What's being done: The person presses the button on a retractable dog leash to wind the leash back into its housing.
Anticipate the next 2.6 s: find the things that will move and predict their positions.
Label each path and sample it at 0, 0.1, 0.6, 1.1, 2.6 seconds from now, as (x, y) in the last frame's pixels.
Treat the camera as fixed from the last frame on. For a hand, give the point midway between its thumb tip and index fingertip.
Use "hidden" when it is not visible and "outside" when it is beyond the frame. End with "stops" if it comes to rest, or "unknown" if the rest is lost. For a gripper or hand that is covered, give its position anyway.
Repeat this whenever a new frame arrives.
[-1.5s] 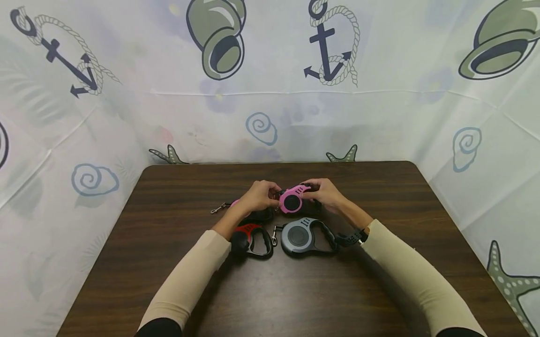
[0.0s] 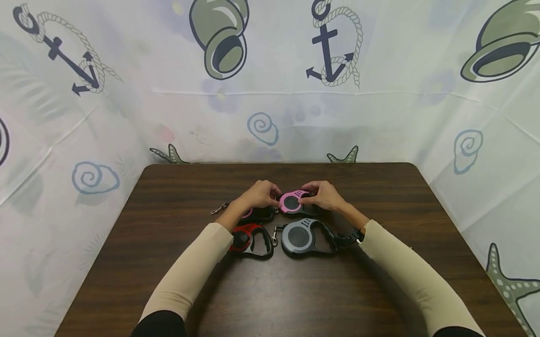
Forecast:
left hand: (274, 200) (274, 200) (271, 193) (232, 178) (214, 175)
right hand: (294, 195) (294, 195) (300, 192) (328, 182) (351, 181)

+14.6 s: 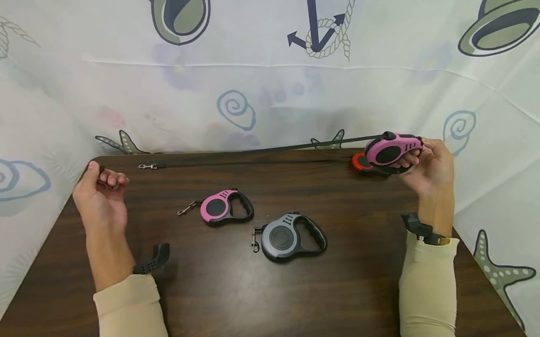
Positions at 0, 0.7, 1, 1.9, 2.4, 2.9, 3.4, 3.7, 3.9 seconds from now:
pink retractable leash: (394, 153) (378, 187) stops
pink retractable leash: (224, 208) (224, 208) (224, 208) (224, 213) (219, 275) (220, 281) stops
gray retractable leash: (291, 237) (291, 237) (291, 237) (294, 237) (312, 203) (290, 197) (320, 188) (427, 188) (447, 209)
left hand: (94, 170) (162, 182) (161, 179) (221, 214) (223, 237) (246, 193) (194, 193) unknown
right hand: (410, 146) (375, 180) (373, 184) (299, 221) (313, 194) (301, 184) (336, 173) (441, 176) (451, 194)

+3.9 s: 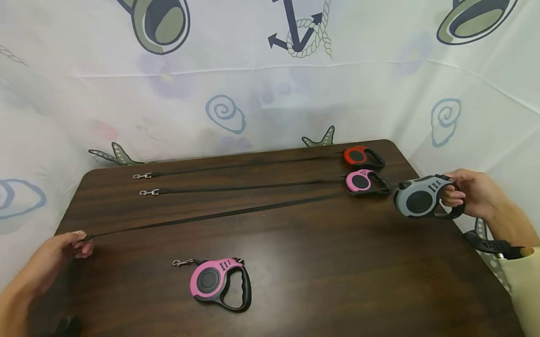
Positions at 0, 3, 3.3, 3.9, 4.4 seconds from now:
pink retractable leash: (218, 283) (218, 283) (218, 283) (233, 244) (250, 215)
gray retractable leash: (428, 197) (409, 205) stops
left hand: (77, 239) (126, 222) (173, 260) (202, 237) (212, 221)

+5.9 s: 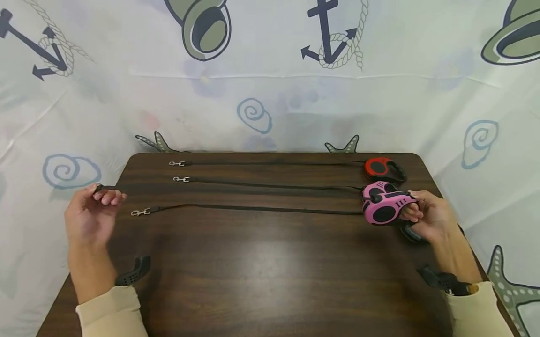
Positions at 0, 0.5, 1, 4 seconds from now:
pink retractable leash: (391, 208) (387, 233) (384, 242) (382, 246)
left hand: (92, 193) (140, 224) (144, 230) (133, 216)
right hand: (405, 198) (386, 222) (387, 232) unknown

